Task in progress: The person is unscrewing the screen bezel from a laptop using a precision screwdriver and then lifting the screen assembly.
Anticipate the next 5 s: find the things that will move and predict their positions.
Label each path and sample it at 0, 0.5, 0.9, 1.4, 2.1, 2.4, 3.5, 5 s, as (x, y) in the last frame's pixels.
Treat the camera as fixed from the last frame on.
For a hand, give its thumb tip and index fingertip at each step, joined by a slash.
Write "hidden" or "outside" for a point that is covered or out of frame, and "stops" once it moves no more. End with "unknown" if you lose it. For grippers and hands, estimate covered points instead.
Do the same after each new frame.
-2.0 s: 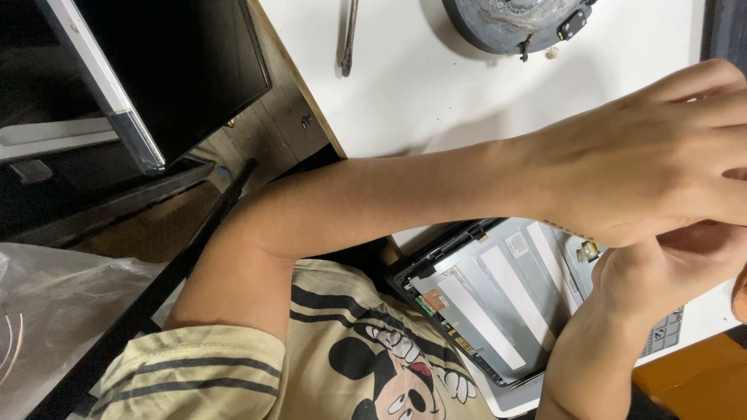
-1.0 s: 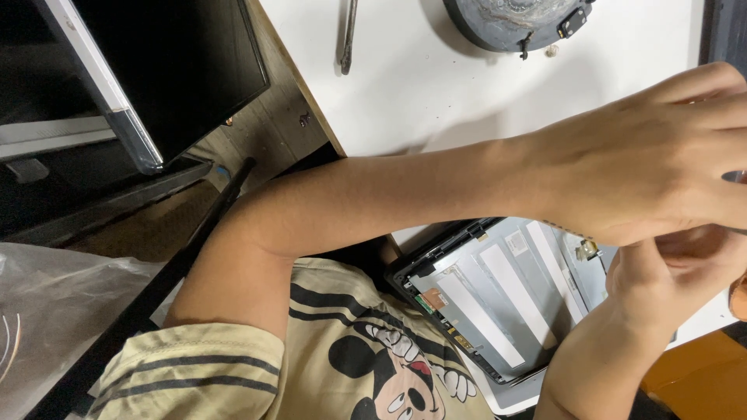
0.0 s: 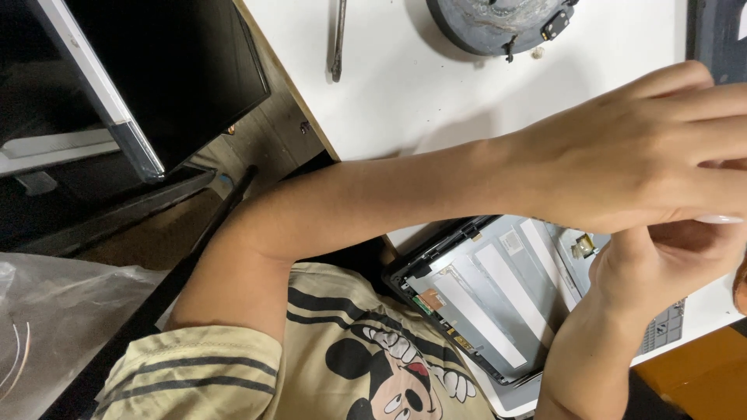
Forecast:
green precision screwdriver: hidden (687, 200) (682, 203) (711, 209) (695, 196) (688, 190) (692, 187) (683, 184)
left hand: (734, 156)/(719, 205) (597, 141)/(609, 148) (622, 125)/(620, 134) outside outside outside outside (730, 251)/outside
right hand: (621, 190)/(662, 200) (626, 198)/(683, 172) (620, 195)/(652, 182) (595, 198)/(588, 211) (595, 192)/(604, 188) (601, 176)/(618, 176) (577, 185)/(606, 171) (600, 197)/(627, 192)

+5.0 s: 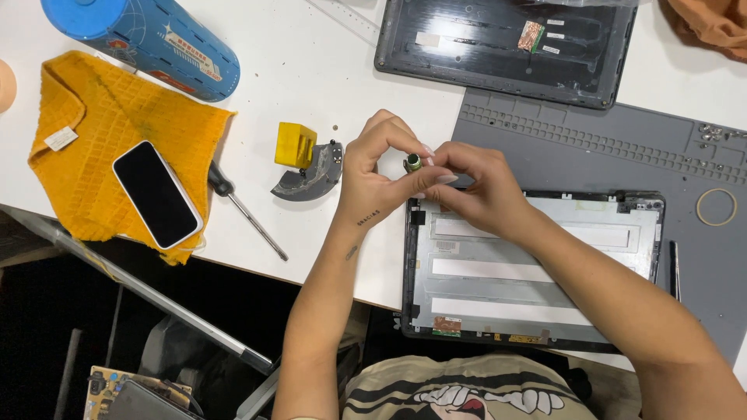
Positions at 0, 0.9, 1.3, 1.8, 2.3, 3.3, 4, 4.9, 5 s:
green precision screwdriver: (413, 165) (430, 157) (442, 148) (450, 144) (444, 162) (456, 156) (418, 174) (444, 160) (446, 152)
left hand: (449, 173)/(434, 154) (447, 166)/(452, 146) (430, 143)/(438, 115) (413, 190)/(420, 175) (414, 192)/(416, 179) (410, 190)/(415, 182) (424, 197)/(429, 182) (439, 196)/(431, 184) (450, 190)/(425, 173)
right hand: (418, 194)/(422, 180) (425, 190)/(420, 176) (431, 172)/(424, 155) (429, 174)/(428, 152) (426, 182)/(433, 170) (425, 172)/(428, 155) (424, 174)/(428, 150) (415, 167)/(433, 133) (423, 162)/(437, 140)

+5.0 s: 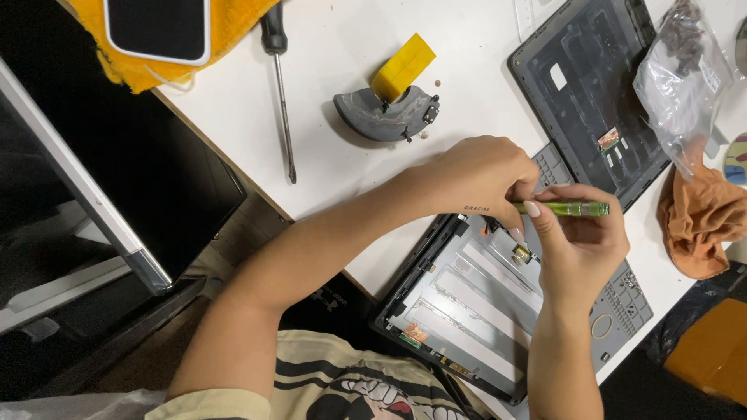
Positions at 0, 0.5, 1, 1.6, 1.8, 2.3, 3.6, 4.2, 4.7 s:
green precision screwdriver: (564, 209) (549, 212) (544, 210) (533, 219) (536, 220) (559, 227) (546, 218) (603, 213) (599, 214)
left hand: (519, 234)/(508, 205) (462, 202)/(471, 201) (454, 197)/(464, 200) (450, 187)/(460, 191) (457, 186)/(472, 196) (458, 194)/(467, 200) (459, 225)/(474, 195) (578, 205)/(617, 206) (587, 216)/(601, 226)
right hand: (530, 200)/(561, 192) (531, 213)/(551, 194) (517, 204)/(539, 201) (501, 217)/(509, 214) (502, 221)/(506, 218) (538, 217)/(545, 216) (510, 208)/(525, 217) (539, 222)/(546, 233) (536, 225)/(535, 216)

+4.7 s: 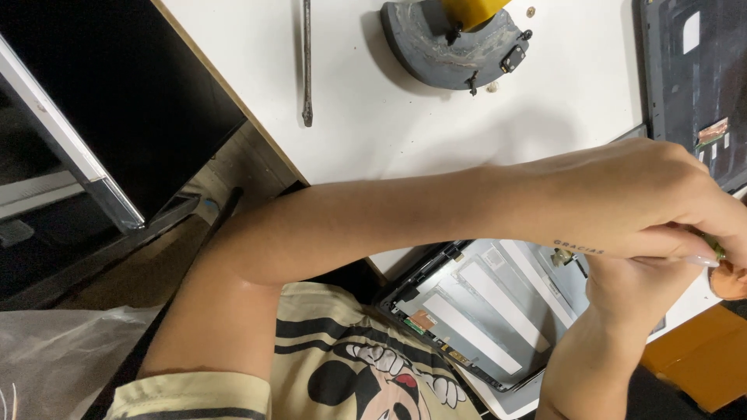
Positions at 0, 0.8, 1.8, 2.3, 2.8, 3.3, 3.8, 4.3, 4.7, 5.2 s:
green precision screwdriver: (707, 244) (693, 242) (694, 245) (690, 256) (686, 246) (692, 236) (666, 301) (654, 326) (664, 352) (658, 354)
left hand: (708, 253)/(730, 274) (716, 284)/(722, 287) (723, 300)/(722, 277) (727, 252)/(727, 287) (701, 281)/(716, 264) (724, 254)/(695, 232) (666, 218)/(662, 224) (609, 344)/(603, 315) (604, 270)/(613, 270) (617, 159)/(630, 154)
right hand: (598, 228)/(601, 217) (600, 232)/(611, 238) (677, 218)/(707, 212) (643, 235)/(656, 260) (615, 215)/(668, 217) (623, 218)/(640, 206) (668, 304)/(660, 286) (668, 329)/(657, 310) (672, 348)/(667, 335) (664, 349)/(658, 336)

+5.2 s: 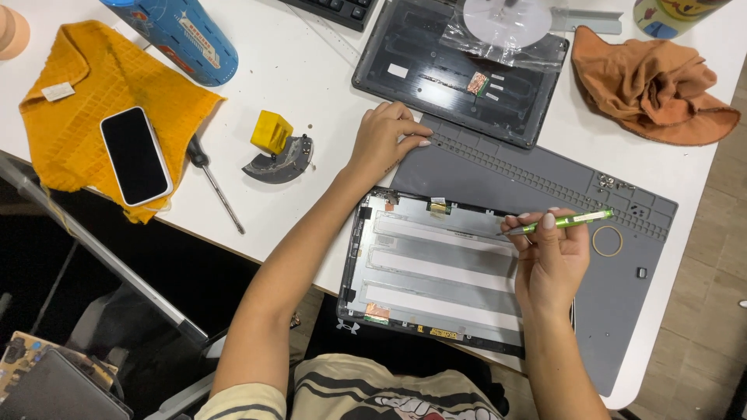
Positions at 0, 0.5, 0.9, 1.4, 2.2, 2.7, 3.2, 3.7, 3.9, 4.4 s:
green precision screwdriver: (560, 223) (574, 235) (473, 307) (449, 328) (580, 333) (621, 336) (628, 316) (576, 302) (571, 306) (567, 302)
laptop screen assembly with metal backplate: (451, 272) (451, 272) (454, 265) (455, 267) (449, 270) (440, 266) (442, 267) (440, 264) (436, 261) (435, 256)
left hand: (424, 139)/(426, 132) (400, 144)/(407, 137) (376, 203)/(378, 184) (380, 187)/(375, 188) (370, 319)/(352, 265) (376, 324)/(360, 275) (385, 317)/(377, 283) (492, 341)/(507, 314) (515, 347)/(543, 327) (531, 339)/(557, 334)
right hand: (550, 215)/(552, 211) (561, 229)/(559, 229) (460, 337)/(467, 296) (447, 341)/(453, 314) (561, 315)/(552, 318) (602, 321)/(584, 325) (606, 314)/(603, 324) (567, 315)/(589, 295) (564, 317)/(587, 302) (563, 317)/(577, 306)

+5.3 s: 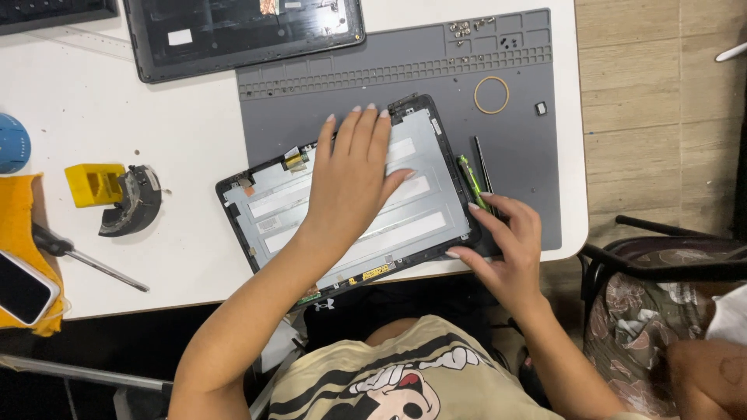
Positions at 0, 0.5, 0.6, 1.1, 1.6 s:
left hand: (412, 169)/(389, 118) (400, 147)/(376, 119) (398, 146)/(376, 115) (394, 123)/(373, 120) (374, 120)/(372, 121)
right hand: (448, 244)/(470, 206) (443, 249)/(467, 206) (444, 248)/(468, 206) (441, 250)/(464, 205) (473, 244)/(473, 212)

